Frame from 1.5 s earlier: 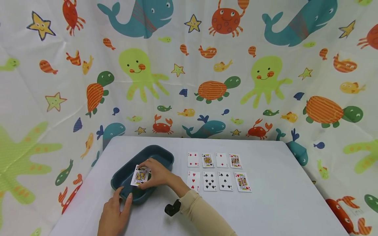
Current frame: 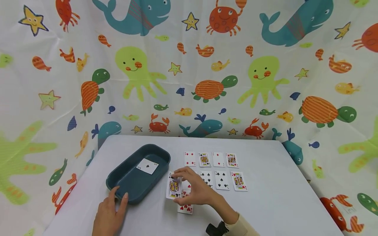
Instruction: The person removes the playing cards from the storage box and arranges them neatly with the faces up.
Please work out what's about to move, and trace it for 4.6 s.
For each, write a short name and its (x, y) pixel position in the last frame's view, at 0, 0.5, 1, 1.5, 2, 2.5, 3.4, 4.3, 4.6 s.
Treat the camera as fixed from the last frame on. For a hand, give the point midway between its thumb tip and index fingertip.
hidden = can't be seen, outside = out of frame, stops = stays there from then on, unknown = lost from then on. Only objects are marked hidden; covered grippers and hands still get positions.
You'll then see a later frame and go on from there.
king of clubs playing card: (174, 186) (198, 201) (208, 207) stops
right hand: (169, 189) (192, 205) (203, 211) (204, 210) (204, 207) (189, 182) (156, 172) (142, 171) (142, 169)

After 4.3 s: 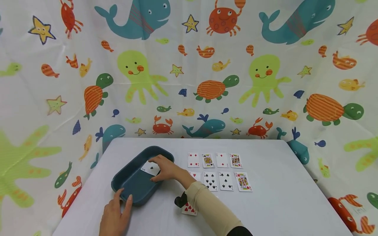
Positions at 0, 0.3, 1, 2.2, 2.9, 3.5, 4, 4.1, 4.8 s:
ace of clubs playing card: (151, 168) (150, 168) (148, 172) (146, 172) (144, 168) (153, 167) (165, 171) (167, 173) (199, 184)
right hand: (146, 172) (146, 170) (143, 173) (141, 173) (139, 171) (147, 169) (160, 173) (162, 175) (194, 186)

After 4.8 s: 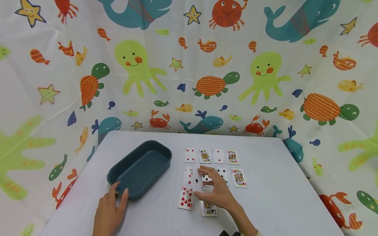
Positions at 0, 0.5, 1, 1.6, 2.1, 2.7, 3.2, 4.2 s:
ace of clubs playing card: (197, 180) (220, 194) (227, 201) stops
right hand: (192, 182) (214, 197) (222, 202) stops

